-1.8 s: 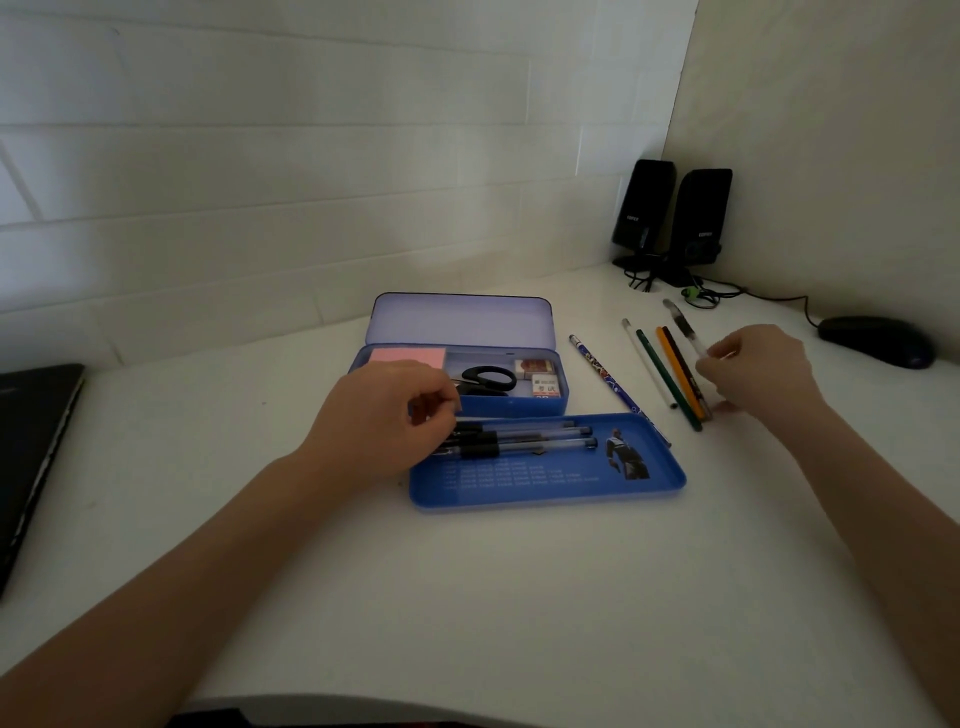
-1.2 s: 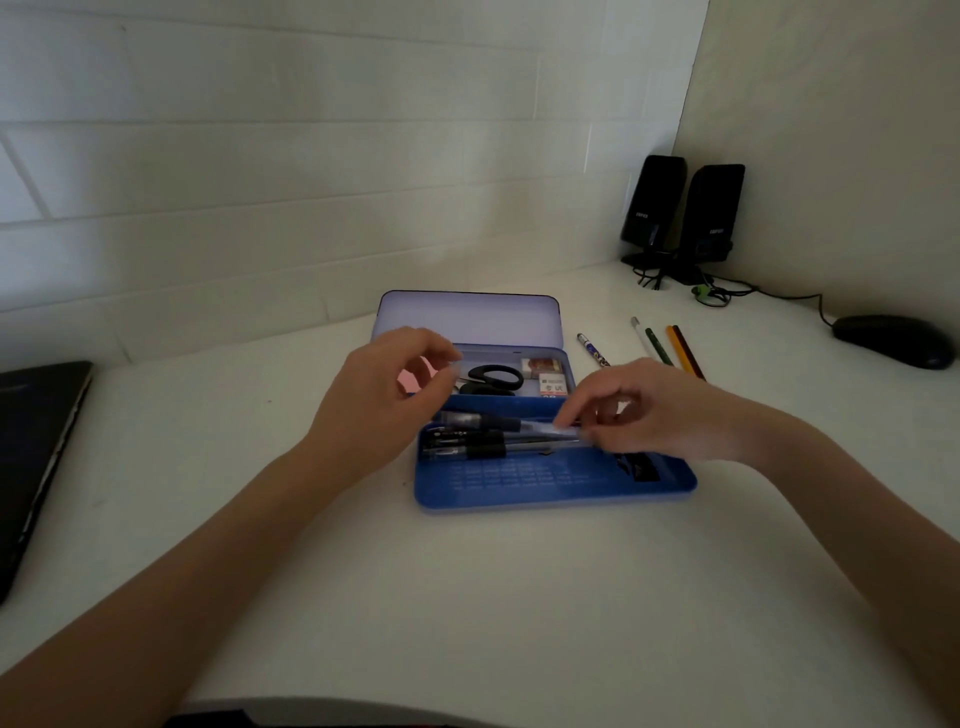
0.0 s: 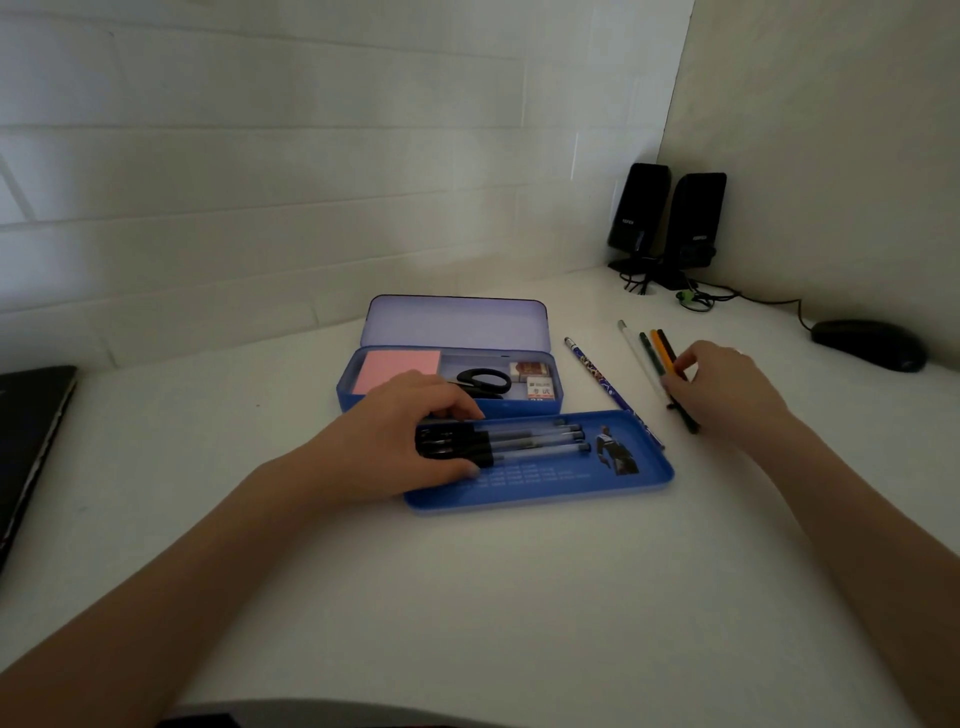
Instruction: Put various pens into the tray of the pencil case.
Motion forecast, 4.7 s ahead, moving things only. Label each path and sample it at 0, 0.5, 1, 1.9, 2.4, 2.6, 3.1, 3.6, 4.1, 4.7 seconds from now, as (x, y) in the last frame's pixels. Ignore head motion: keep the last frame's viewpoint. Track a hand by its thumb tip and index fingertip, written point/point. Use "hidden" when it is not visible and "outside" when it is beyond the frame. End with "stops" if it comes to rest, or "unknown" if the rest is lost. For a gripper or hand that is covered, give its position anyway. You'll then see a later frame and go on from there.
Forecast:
orange pencil: (663, 353) (658, 361) (581, 333) (504, 459) (519, 458) stops
black pencil: (667, 347) (667, 347) (667, 347) (667, 347) (667, 347) (667, 347) (665, 373) (659, 362) (577, 347) (535, 414)
left hand: (483, 467)/(486, 416) (484, 467)/(487, 418) (482, 463)/(485, 416) (483, 447)/(481, 425) (484, 464)/(483, 424) (483, 464)/(482, 426) (484, 463)/(481, 425) (484, 463)/(483, 424) (474, 426)/(473, 407) (453, 386)/(459, 389)
right hand: (663, 374)/(679, 367) (657, 376)/(664, 357) (606, 335)/(581, 327) (536, 452)/(543, 450) (533, 429)/(558, 430) (631, 323)/(640, 332) (665, 364)/(659, 364) (672, 375)/(664, 354) (594, 355)/(586, 346) (557, 422)/(535, 416)

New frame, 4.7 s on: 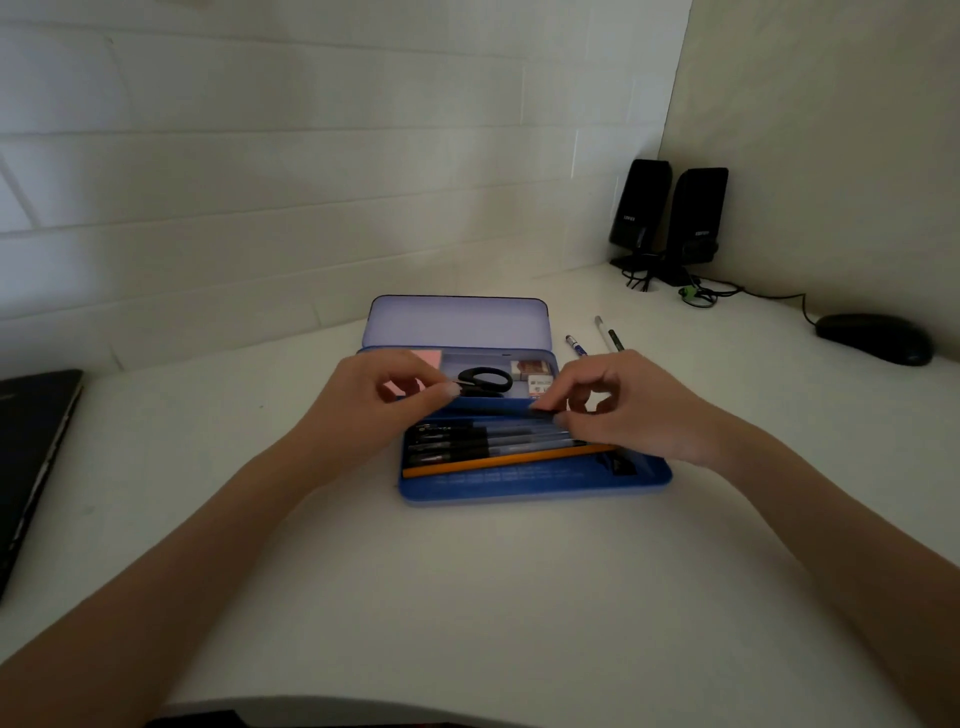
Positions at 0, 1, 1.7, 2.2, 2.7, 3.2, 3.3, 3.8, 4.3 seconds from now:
black pencil: (533, 411) (515, 467) (531, 470) stops
green pencil: (617, 341) (617, 341) (637, 377) (642, 370) (643, 376) (652, 355) (635, 354) (547, 400) (533, 469)
left hand: (453, 385)/(459, 388) (481, 480)/(489, 428) (477, 481)/(488, 424) (475, 441)/(475, 415) (419, 378)/(373, 428) (429, 391)/(404, 453) (433, 392)/(406, 455) (431, 359)/(428, 374) (464, 419)/(464, 409)
right hand: (557, 420)/(535, 414) (517, 467)/(519, 464) (632, 373)/(627, 363) (637, 393)/(630, 359) (635, 411)/(656, 382) (648, 378)/(661, 372) (641, 368)/(651, 372) (572, 399)/(550, 393) (556, 463)/(562, 466)

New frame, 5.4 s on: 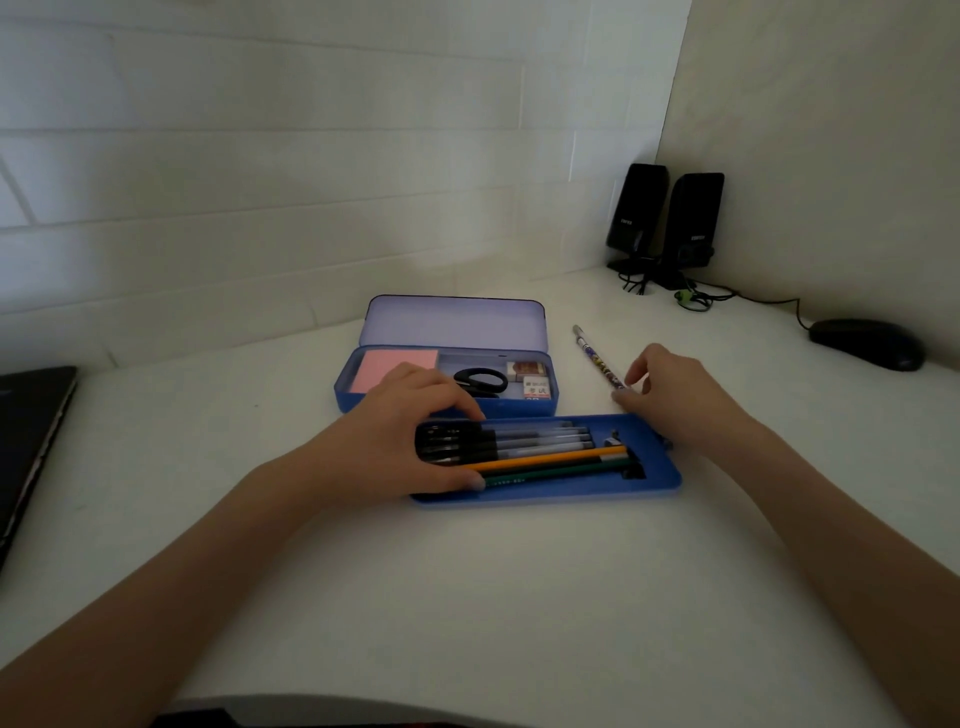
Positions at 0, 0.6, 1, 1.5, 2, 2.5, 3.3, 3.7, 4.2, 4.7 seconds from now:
blue patterned pencil: (617, 383) (623, 369) (559, 409) (533, 473) (547, 481) stops
white pencil: (602, 360) (602, 360) (602, 360) (602, 360) (602, 360) (590, 373) (554, 402) (567, 469) (570, 485) (553, 490)
left hand: (488, 484)/(486, 421) (486, 480)/(487, 423) (445, 374)/(435, 394) (482, 429)/(470, 420) (492, 484)/(491, 431) (490, 484)/(491, 431) (488, 481)/(484, 428) (487, 481)/(484, 430) (487, 462)/(485, 431) (483, 475)/(499, 434)
right hand: (610, 387)/(628, 377) (644, 370)/(626, 361) (572, 417)/(573, 414) (541, 475)/(551, 472) (519, 451)/(534, 449) (600, 381)/(591, 374) (564, 405)/(558, 402) (560, 469)/(557, 470) (550, 487)/(555, 483) (536, 487)/(536, 489)

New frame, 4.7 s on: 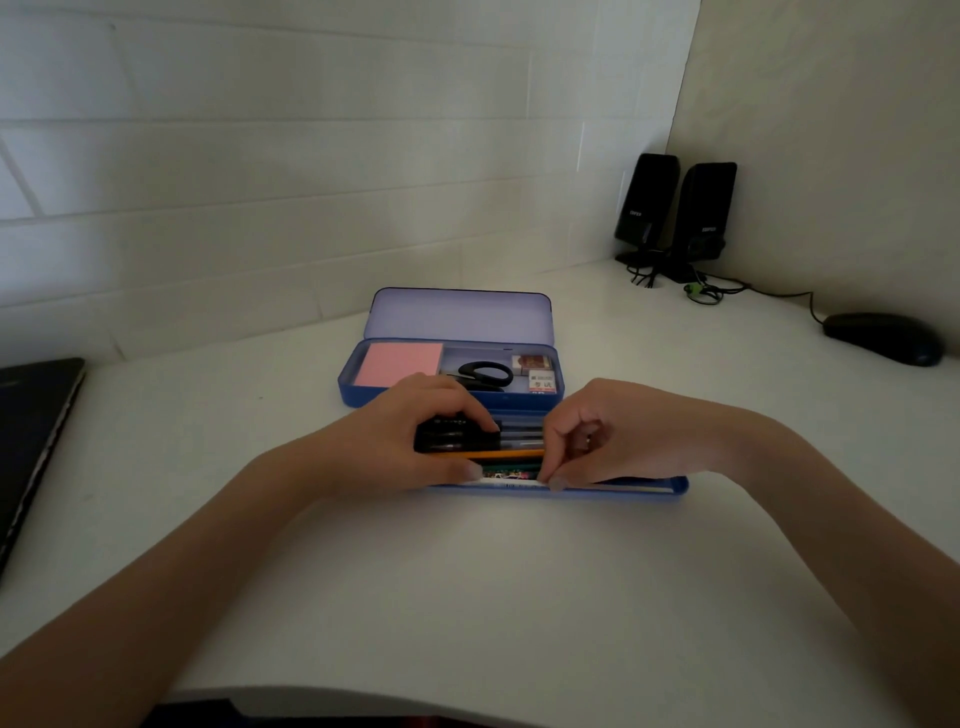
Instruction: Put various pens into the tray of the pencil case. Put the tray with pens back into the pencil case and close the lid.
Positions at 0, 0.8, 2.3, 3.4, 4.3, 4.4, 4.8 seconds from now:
blue pencil case tray: (546, 458) (543, 453) (532, 390) (545, 410) (541, 406) (541, 405) (546, 369)
blue pencil case with hinged lid: (454, 350) (459, 350) (532, 377) (539, 391) (538, 390) (538, 389) (551, 392)
clear gel pen with black cap: (509, 429) (509, 429) (511, 367) (511, 386) (510, 382) (509, 381) (517, 346)
orange pencil: (519, 453) (519, 453) (525, 389) (531, 410) (523, 407) (523, 407) (537, 373)
black pencil: (527, 461) (527, 461) (526, 397) (532, 415) (524, 415) (523, 413) (536, 379)
green pencil: (525, 467) (525, 467) (526, 402) (530, 421) (524, 419) (524, 418) (535, 383)
blue patterned pencil: (525, 476) (525, 476) (534, 410) (538, 428) (534, 428) (534, 426) (541, 390)
white pencil: (558, 485) (539, 485) (535, 420) (541, 435) (536, 437) (535, 435) (541, 400)
left hand: (486, 469)/(504, 428) (422, 369)/(422, 364) (424, 366)/(433, 358) (427, 383)/(444, 378) (468, 438)/(471, 355) (468, 434)/(471, 352) (476, 410)/(438, 305)
right hand: (540, 482)/(540, 484) (577, 524)/(555, 406) (569, 427)/(560, 344) (574, 437)/(554, 377) (572, 437)/(545, 366) (571, 441)/(542, 357) (582, 412)/(568, 323)

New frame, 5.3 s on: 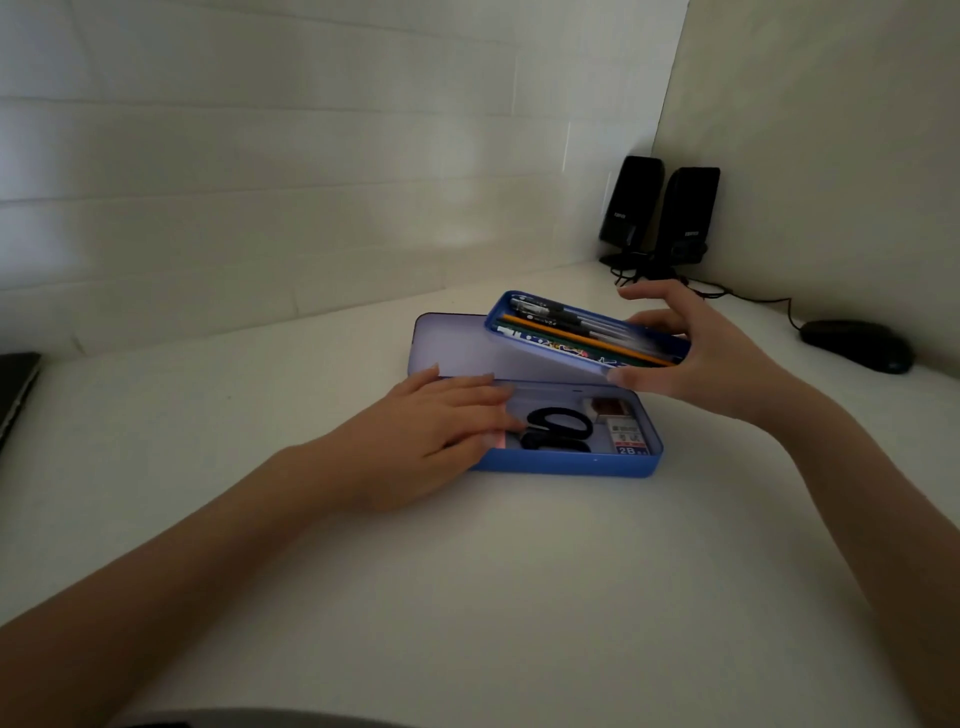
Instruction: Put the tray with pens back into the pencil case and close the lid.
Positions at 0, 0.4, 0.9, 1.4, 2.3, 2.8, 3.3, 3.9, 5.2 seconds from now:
blue pencil case tray: (588, 335) (591, 331) (591, 332) (577, 344) (520, 416) (539, 439) stops
blue pencil case with hinged lid: (528, 395) (528, 395) (528, 395) (530, 393) (519, 395) (535, 415) stops
clear gel pen with black cap: (571, 315) (575, 311) (575, 313) (556, 323) (501, 392) (501, 402) stops
orange pencil: (583, 341) (587, 337) (588, 338) (574, 350) (512, 417) (528, 440) stops
black pencil: (581, 345) (584, 342) (585, 343) (571, 354) (512, 425) (526, 447) stops
green pencil: (578, 348) (580, 345) (582, 346) (568, 358) (514, 431) (525, 453) stops
blue patterned pencil: (578, 354) (580, 351) (582, 352) (570, 364) (522, 439) (538, 465) stops
white pencil: (574, 359) (577, 355) (579, 356) (567, 370) (521, 447) (544, 473) stops
left hand: (496, 429)/(529, 415) (539, 450)/(553, 425) (494, 397)/(505, 395) (479, 379)/(483, 399) (485, 452)/(488, 365) (461, 373)/(472, 346) (425, 390)/(431, 383) (431, 387)/(433, 382) (430, 412)/(444, 389)
right hand: (603, 375)/(614, 292) (605, 373)/(618, 288) (606, 372)/(620, 290) (596, 387)/(601, 299) (545, 455)/(517, 368) (552, 402)/(537, 397) (562, 406)/(560, 403) (593, 414)/(594, 407) (586, 423)/(595, 413)

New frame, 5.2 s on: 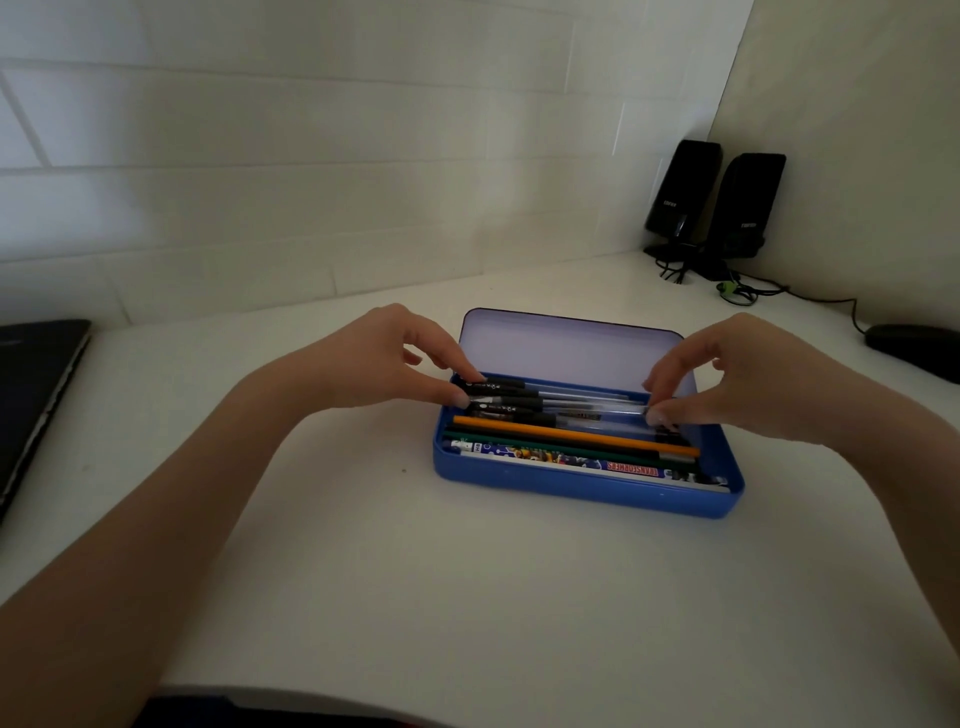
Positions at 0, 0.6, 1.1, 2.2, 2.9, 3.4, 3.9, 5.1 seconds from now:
left hand: (473, 400)/(488, 377) (470, 399)/(494, 372) (469, 397)/(496, 371) (479, 396)/(494, 377) (477, 393)/(497, 372) (492, 424)/(514, 364) (485, 434)/(518, 366) (476, 369)/(477, 329)
right hand: (637, 421)/(647, 411) (646, 428)/(665, 422) (640, 433)/(651, 435) (619, 422)/(648, 434) (627, 423)/(645, 429) (644, 466)/(660, 439) (665, 468)/(673, 426) (668, 364)/(674, 345)

